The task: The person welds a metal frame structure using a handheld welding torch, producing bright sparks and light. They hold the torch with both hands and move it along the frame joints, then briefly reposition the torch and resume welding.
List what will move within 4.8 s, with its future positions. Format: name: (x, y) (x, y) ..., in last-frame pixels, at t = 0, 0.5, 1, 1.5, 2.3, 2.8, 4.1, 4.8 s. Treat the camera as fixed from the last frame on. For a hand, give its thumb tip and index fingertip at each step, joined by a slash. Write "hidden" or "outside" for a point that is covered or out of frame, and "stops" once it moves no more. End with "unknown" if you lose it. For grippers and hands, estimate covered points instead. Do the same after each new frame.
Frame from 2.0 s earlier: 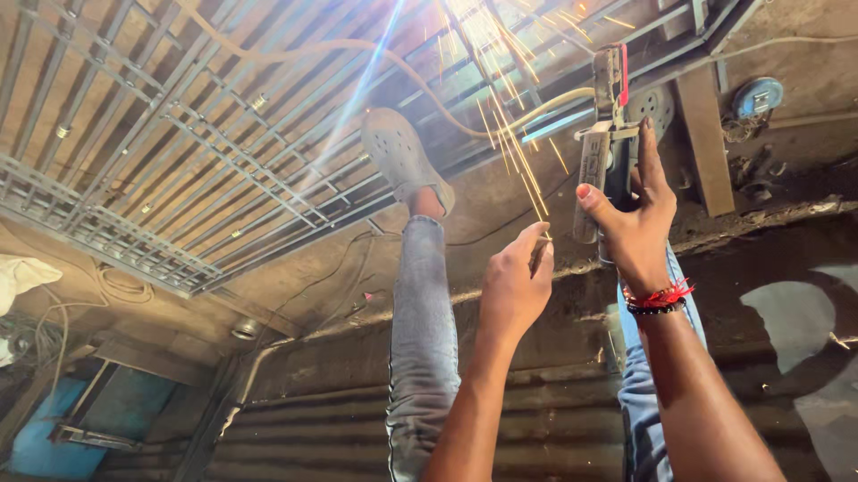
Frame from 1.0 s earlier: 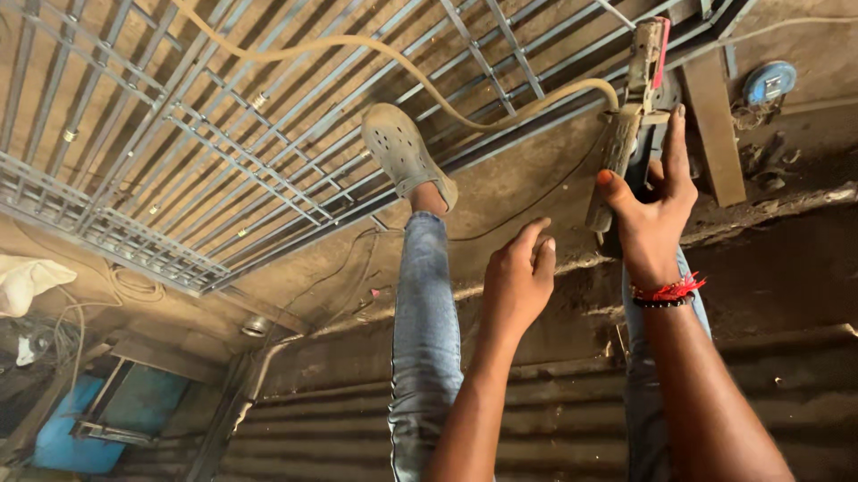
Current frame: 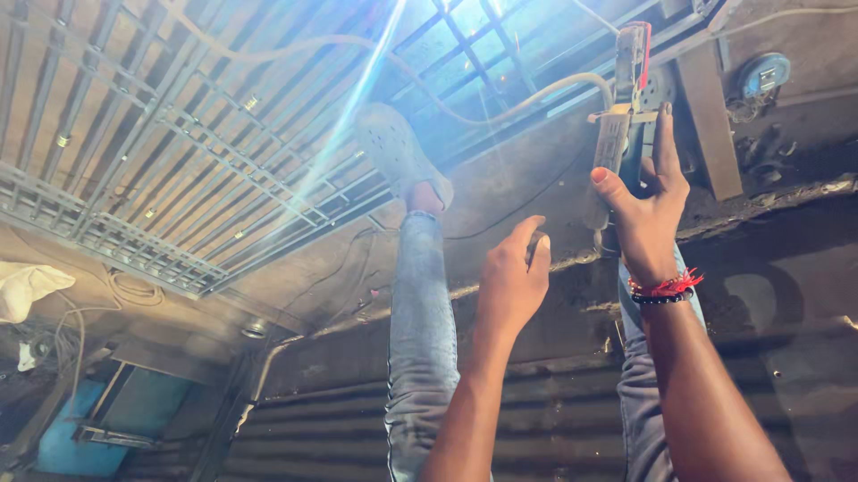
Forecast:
welding electrode holder with rod: (625, 130) (615, 131) (612, 137) (616, 140) (617, 142) (643, 127) (630, 140) (618, 135)
yellowish welding cable: (378, 50) (373, 47) (378, 43) (378, 43) (379, 42) (369, 42) (376, 50) (440, 65)
left hand: (547, 239)/(541, 216) (553, 240)/(548, 213) (555, 242)/(548, 213) (556, 240)/(548, 213) (552, 238)/(545, 214) (545, 235)/(537, 211) (542, 239)/(536, 217) (539, 252)/(531, 188)
right hand: (590, 171)/(667, 104) (585, 187)/(659, 108) (581, 187)/(656, 114) (589, 188)/(655, 112) (592, 187)/(655, 116) (612, 178)/(685, 111) (606, 183)/(672, 114) (624, 177)/(647, 108)

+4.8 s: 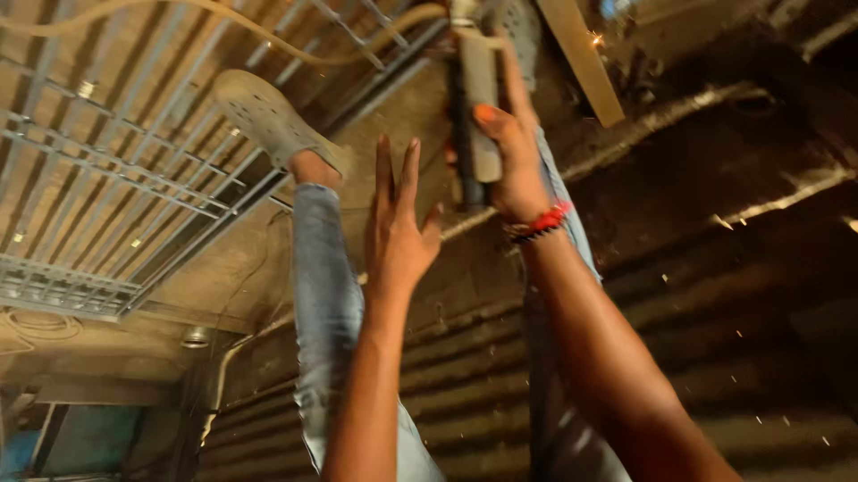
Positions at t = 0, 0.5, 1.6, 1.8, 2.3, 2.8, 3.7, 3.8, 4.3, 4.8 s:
welding electrode holder with rod: (472, 80) (748, 46) hidden outside outside outside outside outside outside outside
yellowish welding cable: (268, 37) outside (166, 16) (207, 45) (243, 65) (220, 76) stops
left hand: (437, 213)/(409, 151) (488, 230)/(486, 197) (501, 194)/(485, 204) (504, 170)/(489, 179) (476, 212)/(484, 205) (490, 219)/(492, 211) (490, 217)/(490, 198) stops
right hand: (482, 121)/(498, 49) outside/(695, 53) unknown

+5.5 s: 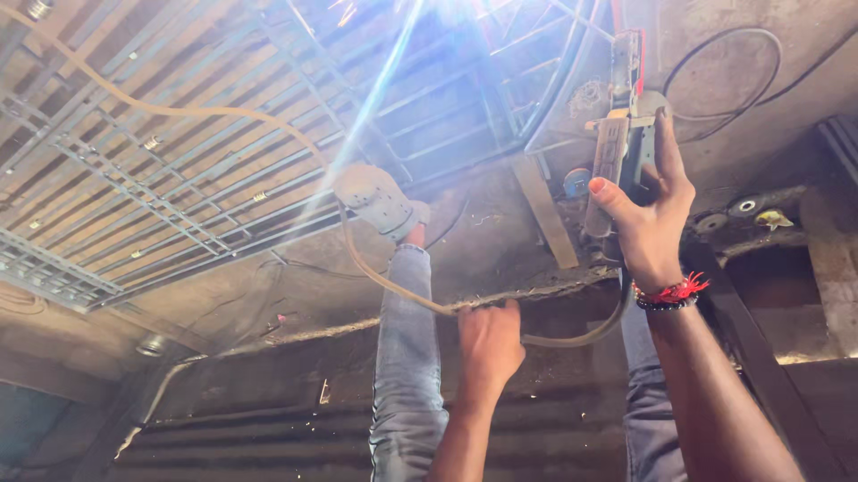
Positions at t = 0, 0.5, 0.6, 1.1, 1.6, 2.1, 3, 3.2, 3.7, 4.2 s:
welding electrode holder with rod: (619, 134) (619, 137) (618, 137) (631, 157) (610, 169) (600, 174) (599, 173) (600, 176) (591, 175) (600, 171)
yellowish welding cable: (326, 163) (327, 163) (325, 164) (324, 165) (320, 166) (325, 177) (320, 173) (320, 173) (316, 169) (307, 169)
left hand: (507, 336)/(509, 317) (507, 337)/(510, 315) (507, 337)/(511, 317) (501, 319)/(505, 302) (499, 332)/(502, 327) (497, 327)/(500, 315) (498, 330)/(502, 304) (498, 331)/(502, 307) (493, 330)/(496, 311) (488, 321)/(493, 297)
right hand: (589, 178)/(664, 102) (595, 183)/(660, 106) (593, 184)/(658, 110) (619, 203)/(677, 139) (582, 212)/(648, 152) (574, 214)/(637, 152) (572, 217)/(637, 152) (572, 217)/(639, 157) (568, 212)/(625, 156) (572, 209)/(629, 149)

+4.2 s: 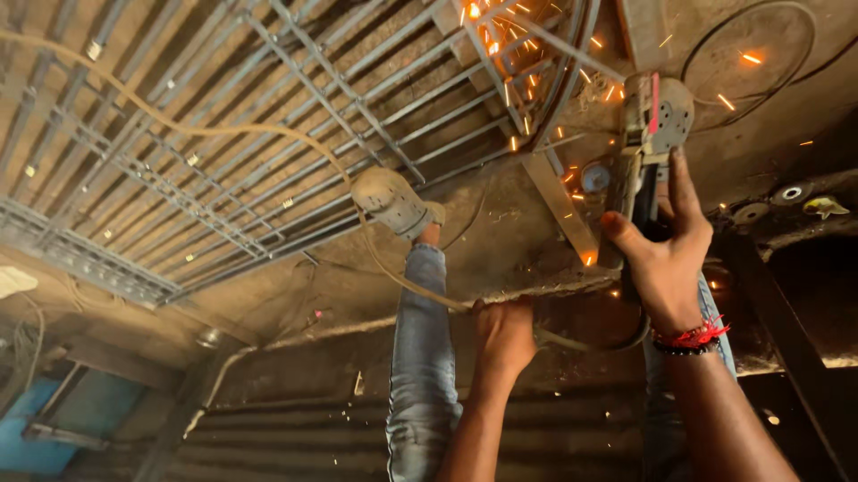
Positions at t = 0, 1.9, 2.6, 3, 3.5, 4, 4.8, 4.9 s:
welding electrode holder with rod: (639, 171) hidden (634, 196) (638, 200) (633, 200) (637, 200) (650, 202) (651, 200)
yellowish welding cable: (342, 171) (374, 202) (334, 165) (345, 170) (344, 174) (346, 171) (346, 172) (345, 165)
left hand: (521, 324)/(526, 299) (471, 336)/(469, 341) (508, 318)/(514, 302) (520, 326)/(521, 310) (516, 327)/(519, 311) (521, 326)/(521, 301) (516, 320)/(523, 303) (518, 318)/(525, 303)
right hand: (606, 213)/(675, 146) (524, 210)/(574, 155) (613, 231)/(675, 177) (612, 236)/(676, 178) (613, 233)/(667, 176) (616, 231)/(664, 173) (625, 235)/(692, 179) (625, 235)/(689, 180)

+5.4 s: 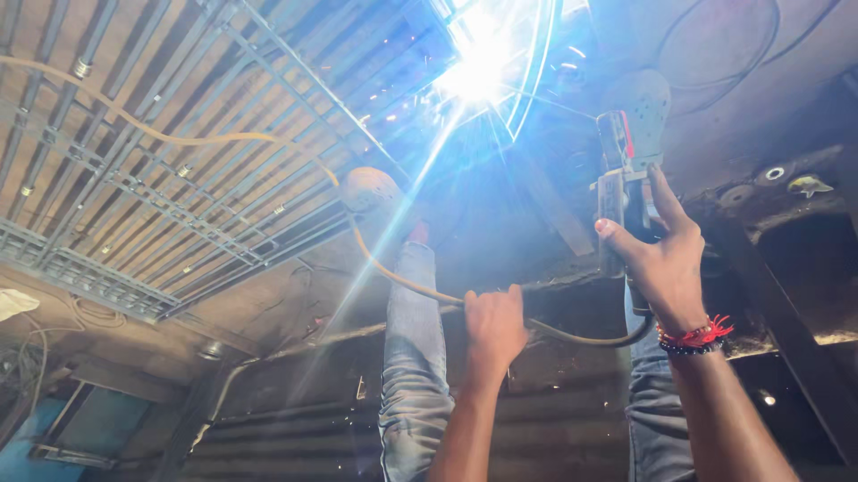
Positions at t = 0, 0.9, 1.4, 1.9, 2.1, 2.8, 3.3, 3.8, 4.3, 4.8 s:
welding electrode holder with rod: (621, 193) (621, 192) (617, 192) (627, 194) (627, 194) (627, 196) (629, 195) (634, 181) (525, 192) (524, 199)
yellowish welding cable: (332, 175) (330, 175) (330, 179) (328, 174) (328, 173) (327, 173) (331, 174) (334, 193) (362, 236) (368, 232)
left hand: (510, 317)/(513, 305) (523, 324)/(513, 296) (519, 321)/(512, 305) (510, 317)/(515, 296) (512, 315)/(515, 299) (517, 323)/(515, 296) (517, 316)/(520, 284) (532, 307)/(535, 289) (600, 313)/(566, 292) (605, 305)/(586, 275)
right hand: (602, 225)/(646, 159) (605, 224)/(653, 164) (601, 224)/(641, 165) (603, 229)/(661, 167) (607, 233)/(656, 168) (608, 232)/(658, 170) (612, 228)/(652, 168) (613, 224)/(657, 149) (533, 250)/(529, 160) (529, 252)/(518, 164)

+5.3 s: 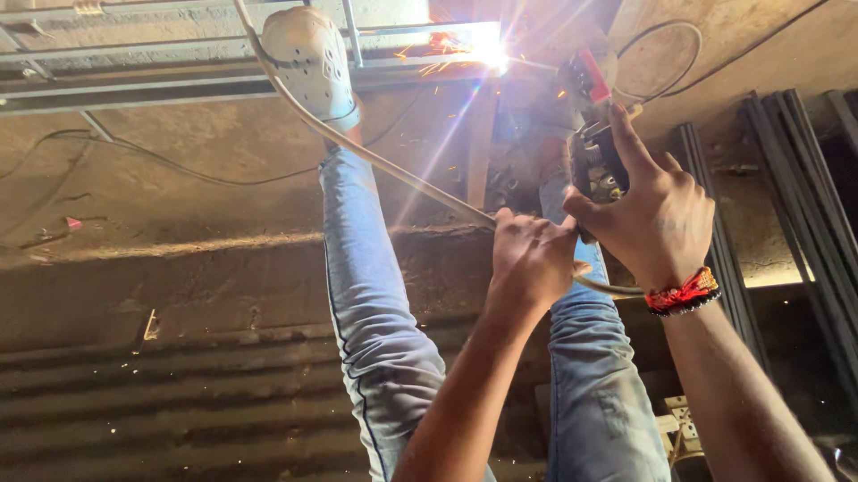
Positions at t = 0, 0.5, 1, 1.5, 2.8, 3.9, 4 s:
yellowish welding cable: (315, 122) (321, 122) (326, 122) (327, 122) (335, 139) stops
left hand: (587, 267)/(571, 233) (580, 258)/(578, 218) (596, 258)/(583, 198) (597, 252)/(587, 194) (563, 254)/(558, 255) (572, 242)/(569, 243) (571, 241)/(570, 245)
right hand: (570, 198)/(614, 99) (577, 196)/(627, 97) (580, 192)/(628, 99) (581, 188)/(627, 90) (564, 209)/(618, 120) (563, 206)/(619, 105) (562, 204)/(619, 104)

